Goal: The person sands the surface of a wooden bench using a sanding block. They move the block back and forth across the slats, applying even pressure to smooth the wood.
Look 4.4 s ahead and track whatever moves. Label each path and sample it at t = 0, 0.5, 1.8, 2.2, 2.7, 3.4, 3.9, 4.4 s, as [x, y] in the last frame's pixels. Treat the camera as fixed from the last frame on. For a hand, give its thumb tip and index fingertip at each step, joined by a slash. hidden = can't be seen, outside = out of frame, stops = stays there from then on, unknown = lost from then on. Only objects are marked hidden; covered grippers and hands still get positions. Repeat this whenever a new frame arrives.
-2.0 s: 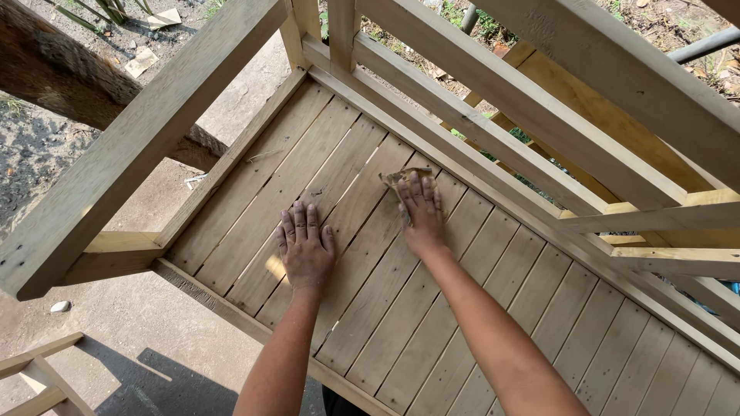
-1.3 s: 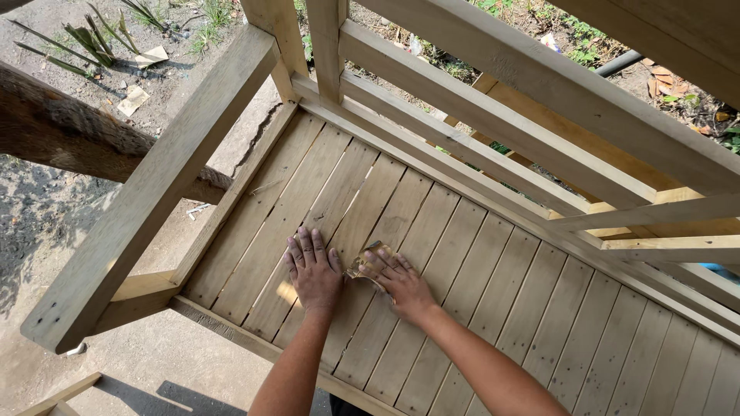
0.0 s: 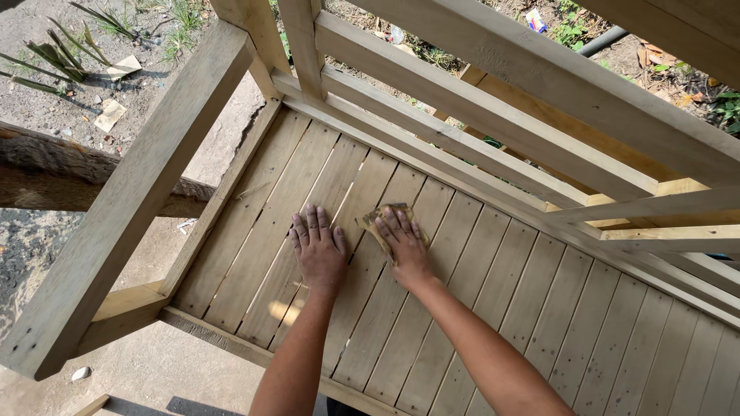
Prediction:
worn yellow-backed sandpaper: [390, 226] [375, 249] [389, 232] [390, 230] [393, 259] [403, 210] [416, 204] [412, 223]
left hand: [338, 228]/[318, 208] [340, 227]/[320, 207] [313, 269]/[316, 249] [317, 266]/[316, 244] [351, 242]/[338, 217] [346, 242]/[334, 219] stops
right hand: [390, 247]/[379, 217] [381, 264]/[365, 233] [393, 260]/[386, 226] [395, 250]/[385, 219] [401, 262]/[393, 231] [403, 236]/[397, 205] [418, 225]/[416, 197] [424, 231]/[415, 201]

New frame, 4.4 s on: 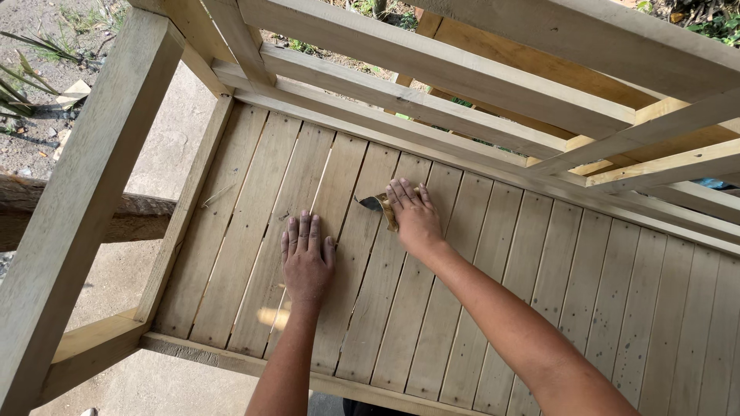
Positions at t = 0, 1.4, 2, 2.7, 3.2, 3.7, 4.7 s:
worn yellow-backed sandpaper: [393, 205] [374, 258] [379, 210] [371, 259] [370, 220] [365, 198] [389, 160]
right hand: [406, 211]/[393, 181] [382, 260]/[358, 234] [389, 238]/[374, 211] [376, 270]/[361, 240] [376, 236]/[363, 209] [376, 215]/[364, 186] [386, 186]/[381, 164]

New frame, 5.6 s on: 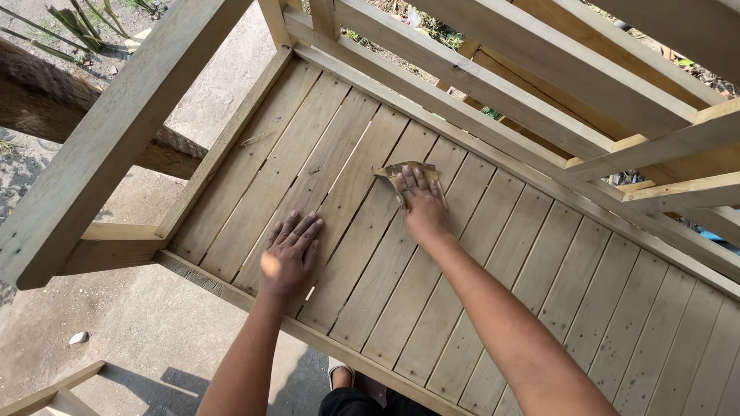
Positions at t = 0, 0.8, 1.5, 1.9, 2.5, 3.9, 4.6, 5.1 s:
worn yellow-backed sandpaper: [408, 181] [387, 204] [369, 259] [356, 299] [358, 244] [390, 229] [388, 276] [395, 260]
left hand: [319, 240]/[324, 219] [325, 231]/[329, 212] [327, 231]/[331, 211] [309, 219]/[315, 212] [308, 227]/[319, 218] stops
right hand: [399, 198]/[396, 174] [376, 229]/[374, 204] [370, 270]/[361, 240] [359, 309]/[339, 282] [359, 270]/[354, 244] [384, 251]/[379, 223] [384, 296]/[375, 270] [388, 280]/[379, 255]

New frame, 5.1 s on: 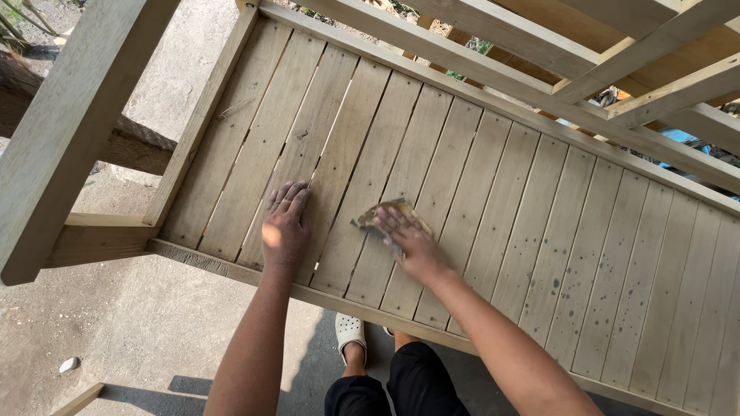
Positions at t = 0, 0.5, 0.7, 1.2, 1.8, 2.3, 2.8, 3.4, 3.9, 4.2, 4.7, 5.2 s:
worn yellow-backed sandpaper: [390, 222] [404, 185] [392, 225] [393, 225] [386, 185] [364, 151] [360, 100] [361, 122] [362, 133] [348, 94] [390, 109] [406, 115]
left hand: [300, 206]/[306, 190] [294, 212]/[301, 194] [298, 207]/[302, 188] [325, 176]/[320, 151] [321, 173]/[321, 149] [302, 162]/[300, 141] [302, 165]/[299, 144] [302, 167]/[299, 144] [302, 167]/[298, 142] [301, 163]/[298, 143] [306, 166]/[303, 145] [313, 172]/[309, 146]
right hand: [386, 243]/[373, 219] [400, 203]/[394, 178] [392, 245]/[375, 216] [402, 245]/[374, 220] [389, 200]/[372, 176] [363, 168]/[347, 147] [363, 119]/[360, 99] [361, 135]/[350, 110] [358, 142]/[346, 117] [351, 110]/[345, 86] [387, 122]/[378, 102] [402, 129]/[397, 101]

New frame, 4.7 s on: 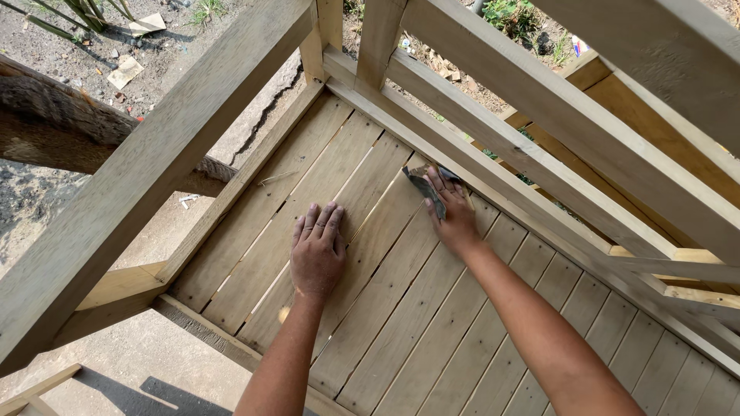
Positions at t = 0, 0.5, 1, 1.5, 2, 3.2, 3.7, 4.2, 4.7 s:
worn yellow-backed sandpaper: [435, 187] [450, 201] [373, 147] [354, 124] [350, 119] [369, 144] [444, 194] [382, 158] [410, 185]
left hand: [337, 230]/[339, 208] [342, 236]/[344, 210] [350, 242]/[350, 214] [356, 243]/[355, 213] [355, 243]/[354, 213] [349, 229]/[340, 201] [347, 226]/[340, 198] [343, 218]/[335, 190] [342, 216]/[335, 190]
right hand: [428, 200]/[425, 177] [442, 214]/[445, 185] [374, 162]/[372, 133] [349, 142]/[344, 117] [344, 139]/[342, 113] [361, 160]/[355, 133] [437, 211]/[434, 187] [377, 175]/[370, 151] [400, 201]/[395, 175]

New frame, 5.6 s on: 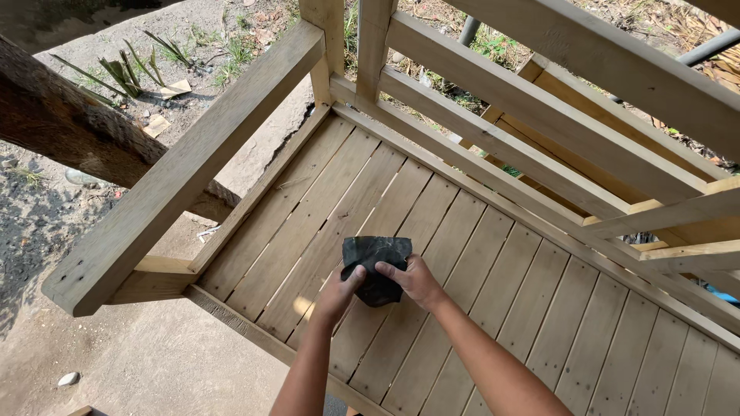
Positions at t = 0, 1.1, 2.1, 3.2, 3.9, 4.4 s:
worn yellow-backed sandpaper: [377, 266] [381, 242] [382, 218] [387, 242] [378, 264] [402, 198]
left hand: [357, 254]/[363, 247] [404, 257]/[402, 246] [401, 242]/[398, 227] [408, 265]/[409, 241] [400, 282]/[402, 261] [423, 215]/[422, 195]
right hand: [382, 262]/[379, 259] [433, 249]/[444, 227] stops

